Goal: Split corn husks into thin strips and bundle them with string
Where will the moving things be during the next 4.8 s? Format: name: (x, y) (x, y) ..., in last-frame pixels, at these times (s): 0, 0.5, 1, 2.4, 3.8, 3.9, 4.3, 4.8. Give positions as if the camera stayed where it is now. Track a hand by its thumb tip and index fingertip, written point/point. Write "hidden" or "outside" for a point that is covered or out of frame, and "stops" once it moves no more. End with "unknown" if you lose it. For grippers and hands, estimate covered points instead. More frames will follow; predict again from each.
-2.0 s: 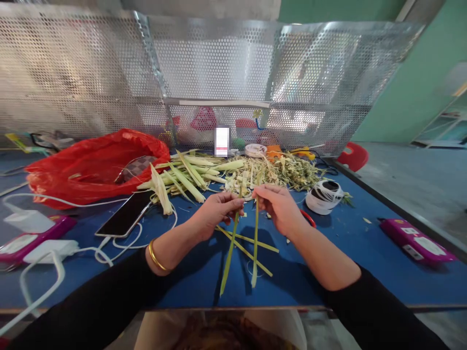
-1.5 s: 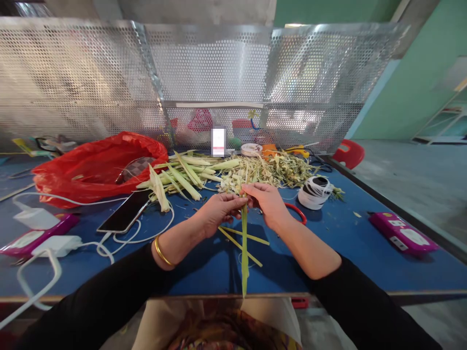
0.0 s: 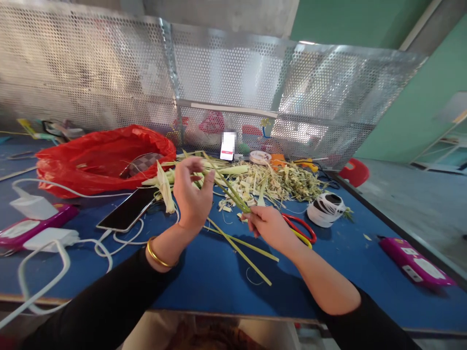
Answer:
bundle of corn husk strips: (232, 193) (245, 208) (236, 204) (231, 200) (242, 200) (242, 202) (246, 190) (231, 194)
red and yellow scissors: (296, 228) (296, 228) (284, 226) (277, 232) (302, 232) stops
left hand: (218, 174)/(212, 166) (244, 205)/(237, 220) (242, 199)/(235, 214) (240, 196)/(237, 208) (242, 205)/(246, 193) (241, 206)/(246, 193) (239, 190)/(237, 199) (241, 191)/(241, 199)
right hand: (246, 215)/(249, 228) (256, 204)/(259, 217) (295, 233)/(285, 217) (264, 236)/(263, 219) (251, 205)/(243, 197) (249, 209)/(242, 207) (257, 200)/(256, 209) (246, 210)/(244, 220)

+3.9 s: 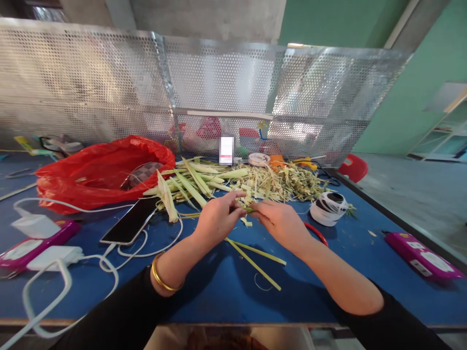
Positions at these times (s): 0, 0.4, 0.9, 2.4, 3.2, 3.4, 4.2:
bundle of corn husk strips: (245, 206) (248, 195) (234, 199) (254, 226) (240, 206) (236, 202) (232, 202)
left hand: (244, 211)/(248, 197) (242, 195)/(240, 204) (244, 196)/(244, 203) (261, 226)/(259, 234) (244, 200)/(245, 204) (238, 196)/(239, 199) (238, 195)/(236, 199)
right hand: (253, 213)/(246, 211) (260, 204)/(259, 212) (250, 215)/(248, 224) (255, 214)/(257, 217) (245, 244)/(250, 215) (248, 229)/(257, 222) (252, 219)/(258, 225)

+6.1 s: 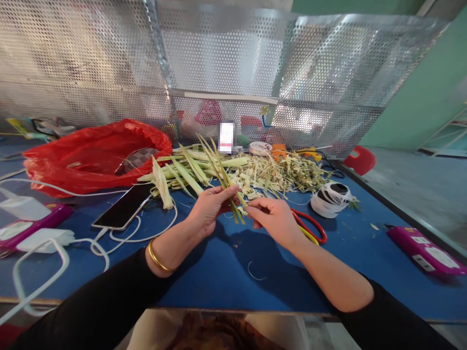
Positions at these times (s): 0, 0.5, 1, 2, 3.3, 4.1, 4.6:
bundle of corn husk strips: (226, 187) (228, 185) (232, 183) (261, 216) (254, 192) (251, 193) (256, 199)
left hand: (240, 186)/(239, 190) (240, 184)/(241, 188) (245, 191)/(246, 194) (280, 195)/(280, 201) (264, 190)/(264, 204) (260, 191)/(260, 203) (269, 190)/(268, 207)
right hand: (245, 208)/(246, 213) (245, 205)/(241, 208) (249, 199)/(235, 211) (276, 183)/(279, 197) (277, 182)/(277, 186) (285, 181)/(284, 171) (271, 186)/(272, 188)

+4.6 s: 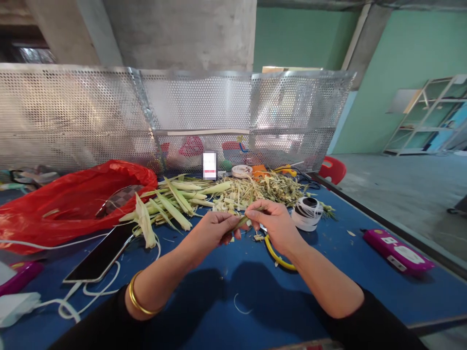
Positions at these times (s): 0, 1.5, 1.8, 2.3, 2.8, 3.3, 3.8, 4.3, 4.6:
bundle of corn husk strips: (233, 227) (217, 221) (219, 222) (212, 223) (232, 302) (200, 261) (199, 267) (198, 271) (198, 273)
red and yellow scissors: (276, 247) (276, 247) (276, 247) (276, 247) (276, 247) (279, 243) (315, 273) (281, 288) (262, 267)
piece of white string: hidden hidden (291, 209) (346, 205) (267, 295) (222, 274) (222, 279) (221, 283) (219, 285)
left hand: (244, 217)/(246, 233) (228, 219)/(230, 227) (231, 220)/(233, 226) (231, 218)/(230, 224) (274, 260)/(272, 270) (225, 228)/(225, 230) (220, 227)/(221, 229) (220, 227)/(222, 231) (220, 228)/(223, 234)
right hand: (246, 212)/(247, 214) (287, 210)/(284, 214) (293, 197)/(290, 202) (403, 181)/(395, 183) (288, 330)/(272, 332) (292, 252)/(284, 237) (314, 283)/(304, 253) (284, 274)/(276, 280) (256, 252)/(260, 262)

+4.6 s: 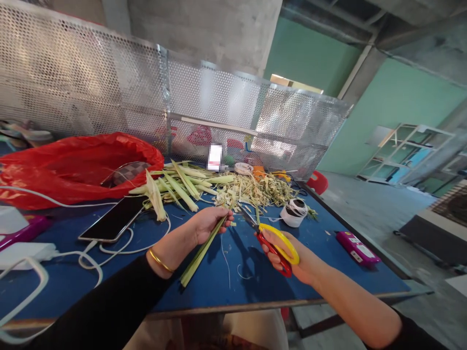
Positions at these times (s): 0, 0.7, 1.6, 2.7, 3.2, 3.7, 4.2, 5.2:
bundle of corn husk strips: (207, 245) (203, 231) (209, 224) (203, 221) (205, 225) (204, 215) (215, 212) (203, 218)
red and yellow scissors: (269, 240) (278, 229) (280, 217) stops
piece of white string: (225, 256) (218, 238) (222, 210) (231, 200) (231, 206) (232, 211) (235, 210) (226, 215)
left hand: (228, 211)/(231, 216) (229, 197)/(231, 200) (221, 194)/(225, 197) (222, 194)/(224, 199) (229, 201)/(230, 206) (224, 213)/(227, 219) (231, 211)/(234, 218) (224, 212)/(224, 219)
right hand: (262, 231)/(261, 240) (280, 230)/(279, 225) (231, 204)/(230, 209) (241, 199)/(241, 205) (236, 206)/(237, 211) (239, 207)/(237, 211) (236, 206)/(241, 211) (231, 216)/(231, 224)

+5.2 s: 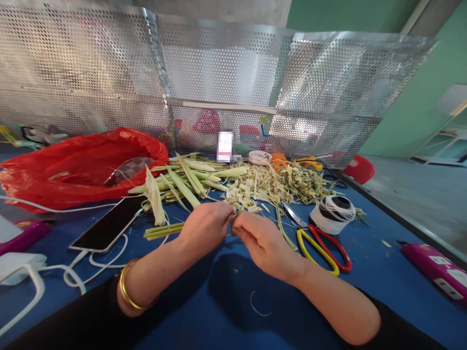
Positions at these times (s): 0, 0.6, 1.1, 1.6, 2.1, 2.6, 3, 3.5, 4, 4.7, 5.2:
bundle of corn husk strips: (204, 225) (212, 215) (208, 226) (219, 227) (214, 212) (209, 227) (219, 234) (210, 210) (213, 216) (217, 234) (214, 214)
piece of white string: (233, 222) (233, 212) (232, 221) (246, 223) (232, 214) (234, 221) (250, 225) (230, 214) (231, 220) (244, 228) (232, 214)
left hand: (231, 216)/(232, 224) (235, 204)/(233, 216) (231, 208)/(232, 218) (238, 230)/(241, 238) (233, 205)/(233, 216) (230, 214)/(232, 224) (238, 238)/(241, 249) (232, 201)/(233, 209) (234, 208)/(235, 220) (234, 236)/(241, 248) (234, 205)/(235, 216)
right hand: (238, 227)/(238, 238) (249, 204)/(251, 209) (239, 228)/(238, 241) (249, 210)/(251, 221) (244, 209)/(242, 216) (240, 227)/(238, 238) (245, 212)/(250, 221) (241, 220)/(240, 227) (239, 225)/(237, 235) (243, 217)/(247, 228) (249, 205)/(249, 210)

